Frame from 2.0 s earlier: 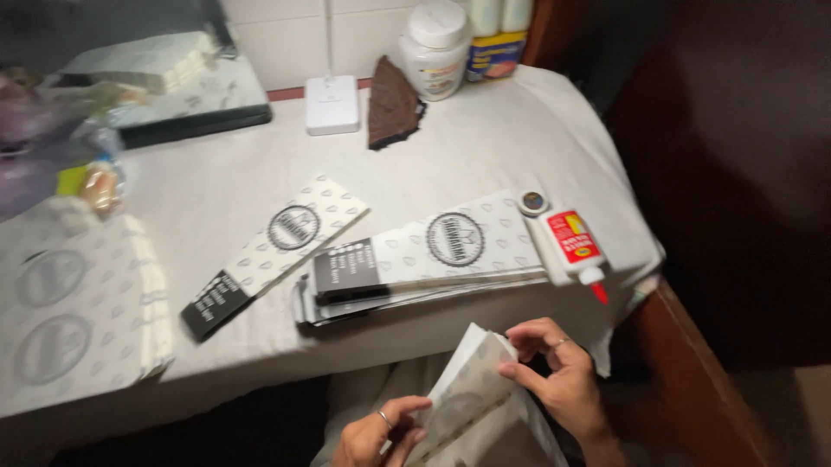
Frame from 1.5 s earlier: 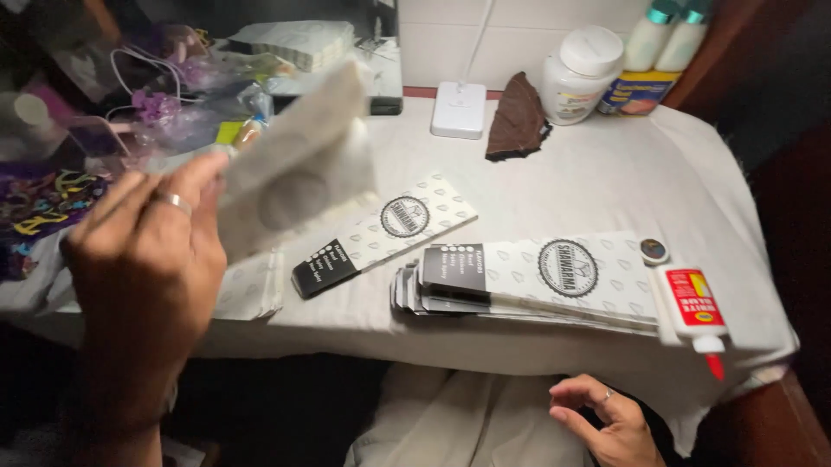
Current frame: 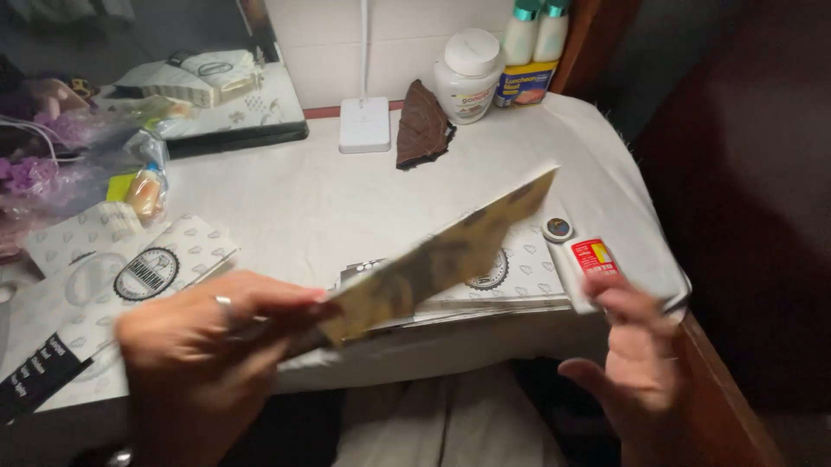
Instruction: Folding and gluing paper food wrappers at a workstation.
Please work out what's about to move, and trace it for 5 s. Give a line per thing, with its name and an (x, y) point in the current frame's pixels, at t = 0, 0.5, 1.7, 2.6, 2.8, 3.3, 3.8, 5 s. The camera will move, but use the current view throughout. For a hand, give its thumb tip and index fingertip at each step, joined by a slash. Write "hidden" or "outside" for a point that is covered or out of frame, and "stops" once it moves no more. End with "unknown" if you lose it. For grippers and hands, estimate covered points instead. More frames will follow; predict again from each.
bundle of nested shawarma wrappers: (422, 270) (497, 357) (516, 387) (524, 415) (576, 450) (544, 444) (516, 426) (524, 399)
single shawarma wrapper: hidden (508, 306) (454, 254) (454, 254) hidden hidden hidden hidden
single shawarma wrapper: hidden hidden hidden (529, 351) (482, 282) (475, 249) stops
left hand: (326, 308)/(317, 300) (427, 351)/(420, 344) (484, 362)/(479, 339) (471, 371)/(460, 369) (428, 244)/(425, 242) (438, 248)/(430, 249) (471, 297)/(461, 279) (479, 416)/(458, 413)
right hand: (561, 373)/(601, 314) (570, 373)/(601, 348) (578, 372)/(578, 369) (590, 420)/(606, 411) (654, 459)/(633, 461) (590, 404)/(582, 413) (563, 391)/(565, 388) (560, 404)/(575, 368)

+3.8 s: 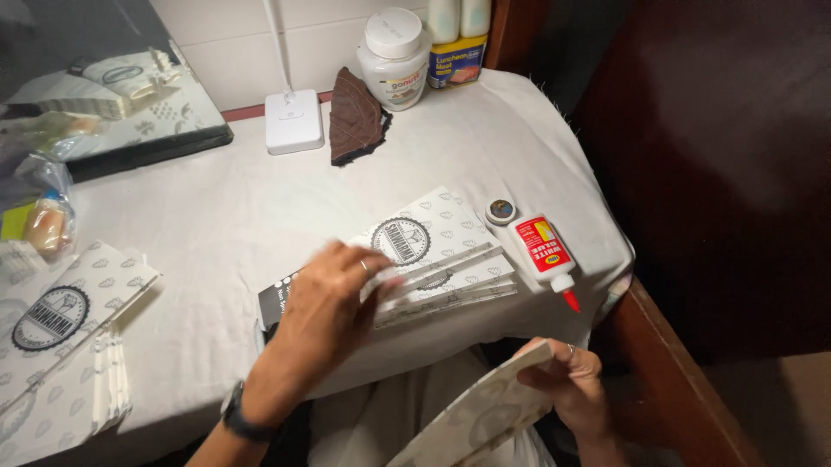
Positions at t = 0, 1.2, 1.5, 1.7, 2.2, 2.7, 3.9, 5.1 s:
bundle of nested shawarma wrappers: (474, 418) (476, 390) (491, 429) (484, 422) (457, 439) (484, 406) (487, 396) (577, 463)
single shawarma wrapper: hidden (476, 346) (425, 360) (398, 280) (398, 249) (374, 257) (374, 257) hidden
single shawarma wrapper: hidden hidden hidden hidden hidden hidden (480, 353) (389, 240)
left hand: (409, 296)/(399, 278) (434, 414)/(412, 415) (391, 343)/(394, 348) (365, 241)/(362, 204) (394, 281)/(376, 270) (443, 408)/(437, 408) (448, 426)/(406, 422) (365, 194)/(355, 201)
right hand: (518, 374)/(521, 371) (517, 387)/(528, 349) (577, 430)/(565, 404) (613, 444)/(584, 446) (540, 413)/(527, 416) (523, 376)/(530, 366) (529, 403)/(556, 366) (629, 438)/(607, 444)

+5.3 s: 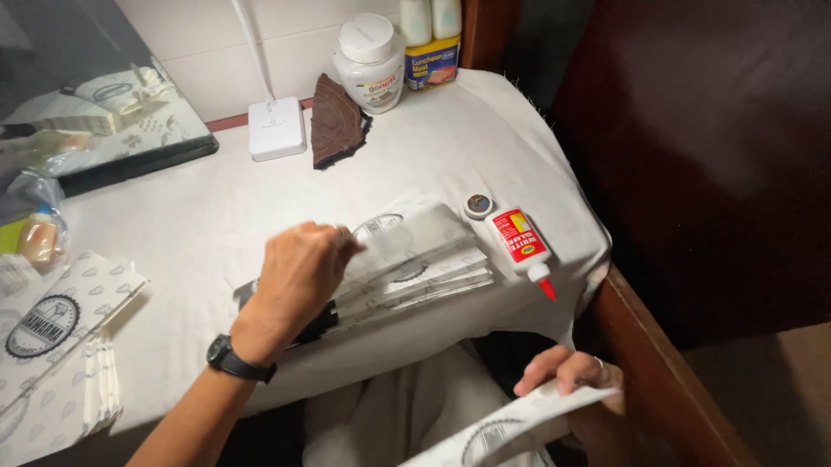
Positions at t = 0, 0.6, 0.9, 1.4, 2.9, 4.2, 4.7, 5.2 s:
bundle of nested shawarma wrappers: (493, 435) (476, 386) (482, 400) (490, 409) (509, 392) (433, 423) (355, 424) (253, 400)
single shawarma wrapper: (383, 249) (363, 255) (363, 255) hidden hidden hidden hidden hidden
single shawarma wrapper: hidden (470, 341) (466, 355) (385, 239) (363, 256) hidden hidden hidden
single shawarma wrapper: hidden hidden hidden hidden (412, 316) (350, 236) stops
single shawarma wrapper: hidden hidden hidden hidden hidden (446, 416) (409, 425) (523, 312)
left hand: (368, 248)/(342, 256) (440, 410)/(418, 405) (431, 390)/(419, 389) (355, 206)/(350, 207) (364, 295)/(365, 291) unknown
right hand: (564, 401)/(566, 399) (526, 376)/(552, 345) (552, 410)/(560, 394) (607, 382)/(587, 394) (653, 381)/(617, 373) (483, 351)/(484, 352) (419, 353)/(412, 356) (587, 258)/(603, 243)

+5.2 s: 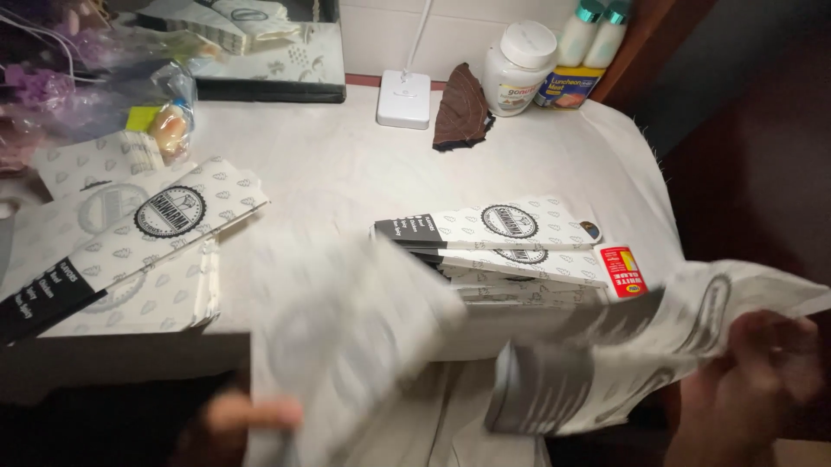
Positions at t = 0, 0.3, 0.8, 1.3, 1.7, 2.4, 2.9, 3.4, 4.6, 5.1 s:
bundle of nested shawarma wrappers: (344, 350) (325, 180) (315, 204) stops
single shawarma wrapper: (636, 350) (596, 332) (528, 301) (464, 263) (475, 290) (518, 351) (568, 391) (518, 237) (504, 253) hidden
single shawarma wrapper: hidden hidden hidden hidden hidden hidden (475, 341) (445, 440) (519, 227) (493, 235)
left hand: (293, 373)/(321, 343) (383, 185)/(319, 122) (437, 293)/(447, 276) (344, 286)/(338, 257) (358, 293)/(359, 261) (444, 337)/(455, 326) (446, 364)/(422, 388) (389, 428)/(398, 420) (497, 239)/(479, 221) (470, 300)/(469, 198)
right hand: (727, 318)/(757, 310) (713, 305)/(732, 314) (650, 270)/(662, 278) (593, 207)/(613, 230) (621, 237)/(615, 239) (600, 326)/(599, 284) (669, 381)/(625, 362) (652, 155)/(661, 161) (595, 285)/(577, 278) (506, 259)/(479, 181)

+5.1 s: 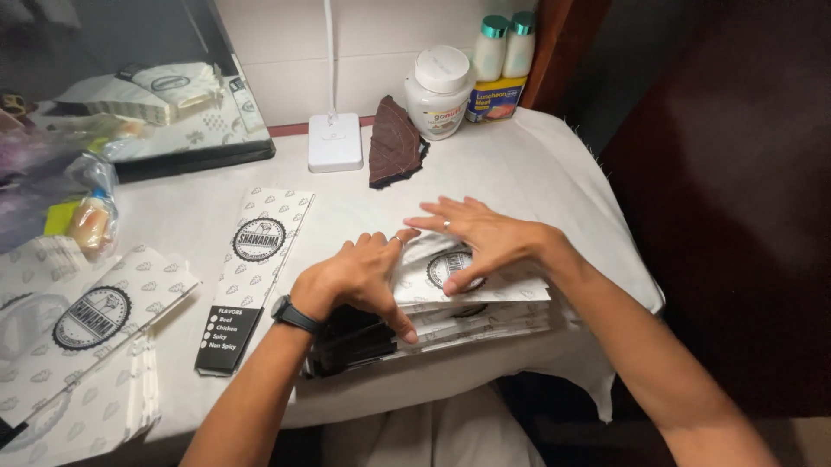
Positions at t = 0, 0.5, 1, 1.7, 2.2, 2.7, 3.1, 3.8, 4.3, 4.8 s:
single shawarma wrapper: (431, 275) (431, 286) (424, 297) (425, 299) (423, 294) (422, 296) stops
left hand: (416, 349)/(407, 236) (402, 367)/(417, 259) (399, 349)/(418, 276) (414, 352)/(417, 281) (417, 339)/(417, 280) (411, 337)/(416, 281) (425, 352)/(415, 280) (430, 360)/(420, 284) (431, 370)/(419, 285) (430, 367)/(419, 287)
right hand: (440, 305)/(409, 222) (484, 349)/(420, 245) (430, 406)/(418, 371) (452, 386)/(471, 346) (463, 382)/(472, 349) (448, 376)/(446, 345) (441, 376)/(442, 342) (460, 363)/(463, 339) (504, 342)/(502, 333) (515, 352)/(507, 336)

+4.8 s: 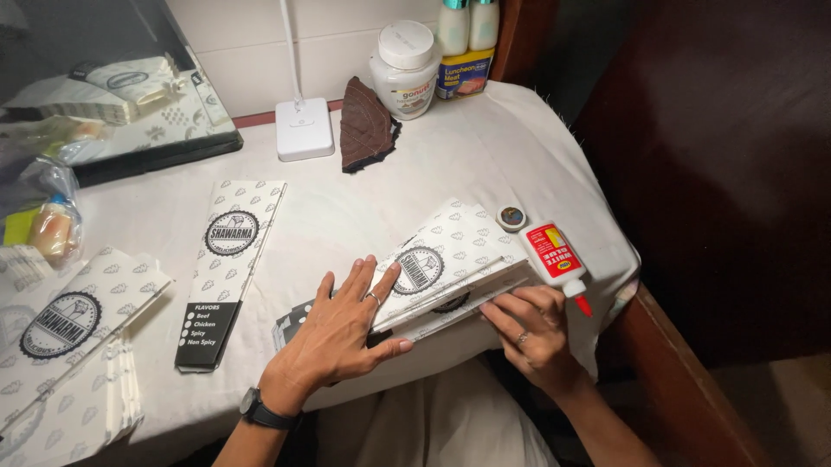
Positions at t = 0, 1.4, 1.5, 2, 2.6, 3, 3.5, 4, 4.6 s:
left hand: (412, 342)/(396, 265) (420, 358)/(397, 266) (418, 368)/(397, 267) (415, 344)/(398, 266) (395, 324)/(397, 265) (409, 323)/(397, 265) (417, 372)/(398, 269) (408, 366)/(399, 273) (381, 356)/(375, 252)
right hand: (494, 320)/(484, 305) (440, 343)/(479, 300) (457, 336)/(505, 304) (441, 346)/(435, 320) (430, 353)/(426, 324) (412, 360)/(412, 322) (437, 348)/(436, 309) (495, 337)/(537, 242) (465, 331)/(375, 242)

